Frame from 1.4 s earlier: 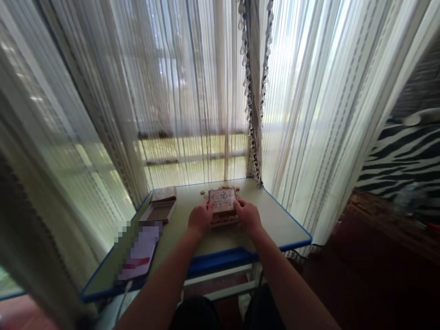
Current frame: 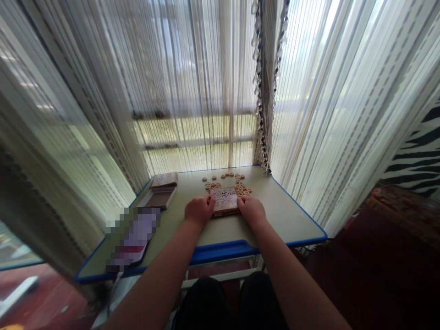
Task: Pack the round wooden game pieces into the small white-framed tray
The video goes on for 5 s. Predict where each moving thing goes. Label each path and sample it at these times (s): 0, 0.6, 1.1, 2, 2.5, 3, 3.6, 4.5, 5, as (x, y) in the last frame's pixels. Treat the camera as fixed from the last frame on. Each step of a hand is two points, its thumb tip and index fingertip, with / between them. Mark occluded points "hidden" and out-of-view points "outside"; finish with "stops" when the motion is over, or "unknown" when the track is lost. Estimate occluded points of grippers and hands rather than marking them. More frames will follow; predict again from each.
printed cardboard box lid: (225, 199) (223, 198) (220, 195) (233, 187) (252, 182) (256, 183) (256, 183) (258, 178) (257, 177)
left hand: (214, 197)/(210, 201) (216, 198)/(207, 188) (212, 197)/(213, 195) (229, 192)/(226, 189) (250, 181)/(241, 178) (250, 183)/(245, 177) (256, 185)/(251, 184) (254, 187)/(252, 175) (258, 184)/(254, 181)
right hand: (239, 198)/(238, 202) (237, 198)/(236, 203) (236, 197)/(235, 198) (251, 182)/(249, 182) (268, 177)/(264, 182) (270, 178)/(269, 182) (265, 182)/(264, 178) (262, 185)/(266, 177) (263, 185)/(265, 176)

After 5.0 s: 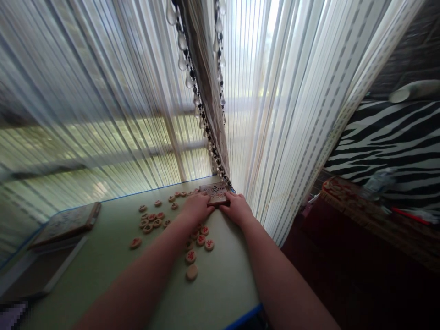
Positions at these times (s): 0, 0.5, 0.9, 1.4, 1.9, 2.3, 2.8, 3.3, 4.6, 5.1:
printed cardboard box lid: (215, 194) (214, 185) stops
left hand: (214, 207)/(210, 201) (213, 198)/(208, 194) (213, 194)/(209, 191) (210, 193)/(200, 179) (139, 227)/(136, 219) (129, 235)/(133, 230) (129, 234)/(130, 223) (119, 230)/(112, 224) outside outside/(3, 283)
right hand: (221, 206)/(224, 192) (228, 202)/(224, 194) (227, 201)/(224, 201) (227, 201)/(223, 201) (179, 274)/(177, 231) (163, 249)/(167, 230) (165, 229)/(167, 215) (162, 231)/(163, 215) (33, 280)/(50, 262) (30, 289)/(62, 249)

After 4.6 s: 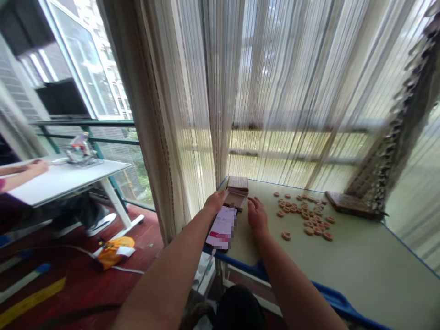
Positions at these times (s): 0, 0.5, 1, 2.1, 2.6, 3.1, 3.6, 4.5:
empty white-framed tray: (234, 199) (239, 192) (265, 202) (317, 263) (317, 262) (317, 262) (318, 264) (313, 244)
left hand: (222, 186)/(220, 193) (229, 189)/(229, 194) unknown
right hand: (249, 198)/(246, 195) (245, 202)/(251, 191) (285, 213)/(280, 205) (342, 253)/(335, 256) (324, 215)/(322, 220) (325, 229)/(322, 227) (328, 230)/(324, 229) (324, 222)/(318, 220)

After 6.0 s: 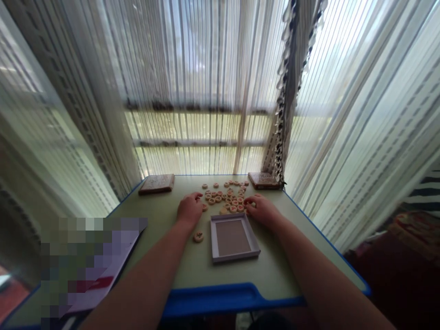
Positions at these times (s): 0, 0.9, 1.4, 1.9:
left hand: (199, 199)/(202, 196) (221, 196)/(224, 195) (221, 197)/(220, 199) (216, 200)/(221, 196)
right hand: (247, 205)/(244, 204) (242, 202)/(239, 201) (245, 199)/(243, 200) (243, 194)/(242, 200)

